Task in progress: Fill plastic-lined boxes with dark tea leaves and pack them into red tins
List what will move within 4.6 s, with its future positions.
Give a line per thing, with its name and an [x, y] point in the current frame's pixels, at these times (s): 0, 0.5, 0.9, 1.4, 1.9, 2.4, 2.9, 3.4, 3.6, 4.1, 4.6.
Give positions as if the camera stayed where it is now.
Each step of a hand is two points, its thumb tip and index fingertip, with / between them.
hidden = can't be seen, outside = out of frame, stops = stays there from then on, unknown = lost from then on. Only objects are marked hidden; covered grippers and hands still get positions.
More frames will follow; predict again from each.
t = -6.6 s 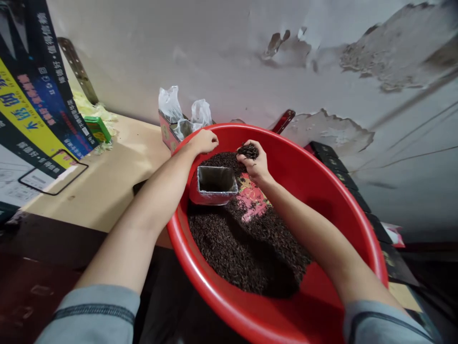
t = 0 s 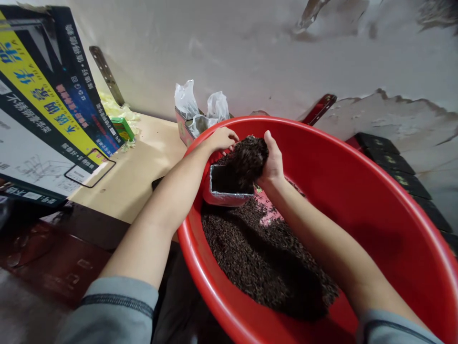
left hand: [231, 144]/[239, 142] [236, 137]/[243, 132] [226, 185]/[227, 186] [235, 186]/[241, 191] [224, 183]/[239, 196] [222, 174]/[229, 187] [226, 181]/[236, 186] [224, 181]/[238, 192] [232, 181]/[240, 189] [233, 186]/[240, 193] [219, 179]/[231, 190]
right hand: [266, 130]/[243, 138] [255, 145]/[250, 152] [252, 173]/[258, 167] [249, 171]/[256, 166] stops

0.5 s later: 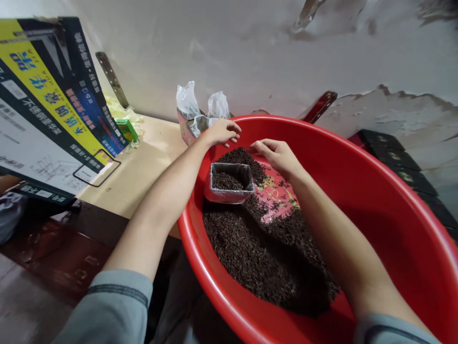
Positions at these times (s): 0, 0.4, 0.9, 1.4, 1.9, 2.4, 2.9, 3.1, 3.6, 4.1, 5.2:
left hand: [235, 135]/[242, 131] [226, 182]/[227, 183] [234, 183]/[241, 188] [223, 180]/[239, 193] [222, 171]/[229, 185] [225, 179]/[236, 183] [224, 179]/[238, 189] [232, 178]/[240, 187] [233, 183]/[240, 190] [219, 176]/[231, 187] [250, 118]/[237, 130]
right hand: [253, 142]/[249, 150] [253, 171]/[259, 166] [250, 170]/[257, 164] stops

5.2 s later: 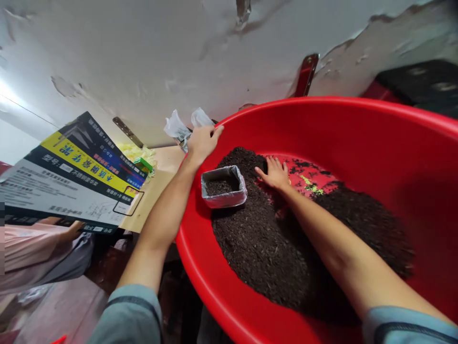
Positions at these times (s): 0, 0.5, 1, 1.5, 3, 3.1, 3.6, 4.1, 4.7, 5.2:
left hand: [221, 124]/[216, 139] [221, 123]/[218, 140] [215, 135]/[214, 146] [214, 137]/[213, 146] [214, 139]/[215, 150] [215, 141]/[216, 150] [217, 142]/[219, 149] [218, 149]/[222, 152] [218, 148]/[222, 151] [208, 137]/[215, 138]
right hand: [256, 165]/[267, 156] [228, 162]/[244, 148] [233, 163]/[238, 151] [241, 152]/[248, 144] [260, 178]/[262, 158] [277, 190]/[283, 164] unknown

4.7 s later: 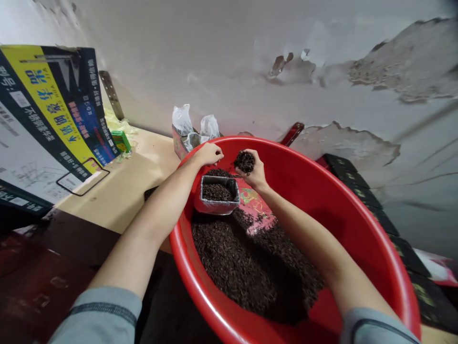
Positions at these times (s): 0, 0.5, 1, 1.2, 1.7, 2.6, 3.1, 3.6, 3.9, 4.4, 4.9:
left hand: [221, 156]/[222, 161] [220, 144]/[224, 147] [215, 208]/[229, 190] [209, 207]/[220, 188] [221, 212]/[234, 178] [224, 213]/[238, 179] [226, 215]/[233, 179] [197, 139]/[203, 141] unknown
right hand: [235, 168]/[242, 154] [219, 195]/[211, 178] [243, 206]/[250, 209] [246, 208]/[245, 210] [263, 210]/[255, 213] [218, 171]/[224, 168] [226, 165]/[223, 171] [218, 164]/[221, 174] [204, 186]/[208, 184] [253, 194]/[256, 184] [234, 225]/[235, 210]

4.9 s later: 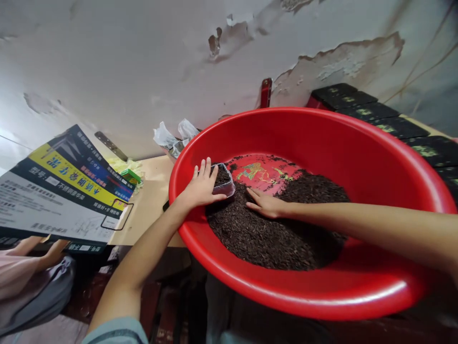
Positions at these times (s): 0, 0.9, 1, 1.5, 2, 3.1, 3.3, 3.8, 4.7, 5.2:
clear plastic liner bag: [223, 179] [223, 179] [223, 179] [223, 179] [223, 179] [223, 179] [223, 179] [223, 179] [211, 170] [206, 173]
left hand: [225, 197]/[217, 166] [225, 202]/[218, 163] [219, 198]/[208, 159] [202, 199]/[198, 168] [212, 205]/[211, 174] [207, 207]/[196, 168] [212, 204]/[200, 164] [216, 195]/[204, 167] [188, 171]/[189, 162] [173, 162]/[173, 160]
right hand: [244, 204]/[244, 191] [224, 156]/[237, 168] [213, 152]/[223, 164] [198, 169]/[199, 169] [219, 199]/[211, 173] [212, 205]/[197, 174] [215, 201]/[199, 169] [226, 192]/[217, 168] [224, 156]/[223, 146] [237, 144]/[232, 143]

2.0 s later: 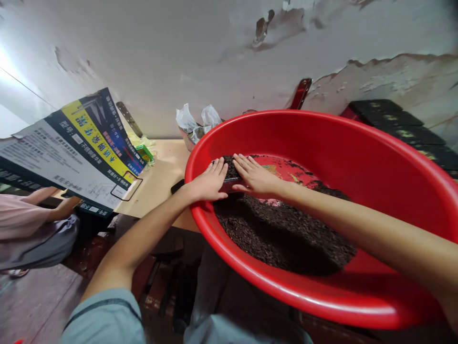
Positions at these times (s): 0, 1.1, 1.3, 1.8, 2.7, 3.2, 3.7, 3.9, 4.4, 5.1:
clear plastic liner bag: [231, 173] [231, 173] [231, 173] [231, 173] [226, 163] [223, 162] [233, 162] [237, 162] [238, 166] [227, 156]
left hand: [224, 194]/[228, 164] [218, 195]/[214, 155] [223, 193]/[219, 152] [231, 185]/[223, 156] [208, 156]/[210, 147] [196, 143]/[196, 142] [190, 141]/[194, 134] unknown
right hand: [232, 190]/[229, 162] [225, 194]/[215, 161] [228, 191]/[218, 155] [242, 184]/[236, 159] [247, 148]/[247, 138] [267, 137]/[261, 135] [272, 119]/[276, 108] [250, 169]/[240, 152] [223, 173]/[223, 162] [227, 158]/[234, 159]

